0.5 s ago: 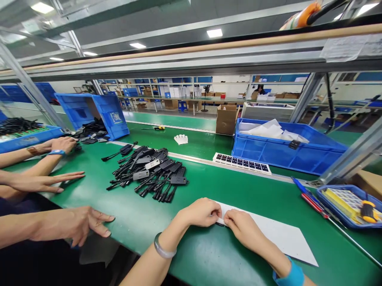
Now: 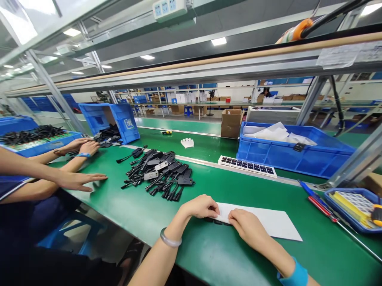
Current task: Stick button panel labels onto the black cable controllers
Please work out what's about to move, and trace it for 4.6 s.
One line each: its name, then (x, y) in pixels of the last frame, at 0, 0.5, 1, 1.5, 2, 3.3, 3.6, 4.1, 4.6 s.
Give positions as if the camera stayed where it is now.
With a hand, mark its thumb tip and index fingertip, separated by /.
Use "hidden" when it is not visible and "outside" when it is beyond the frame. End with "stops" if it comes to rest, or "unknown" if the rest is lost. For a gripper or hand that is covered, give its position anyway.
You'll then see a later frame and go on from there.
white-backed sheet of button panel labels: (255, 218) (253, 236) (235, 232) (230, 228) (231, 224) (234, 236) (229, 237) (225, 237) (233, 238)
left hand: (216, 216)/(218, 218) (213, 235)/(212, 238) (219, 236)/(216, 237) (225, 238)/(219, 235) (230, 232)/(227, 231) (248, 252)/(243, 250) (261, 258)/(253, 251) (263, 251)/(259, 247) (243, 239)/(239, 238)
right hand: (232, 219)/(231, 226) (221, 237)/(222, 245) (227, 236)/(227, 243) (233, 232)/(233, 240) (240, 226)/(241, 234) (273, 259)/(277, 268) (274, 261)/(276, 268) (275, 255)/(277, 263) (270, 243)/(276, 253)

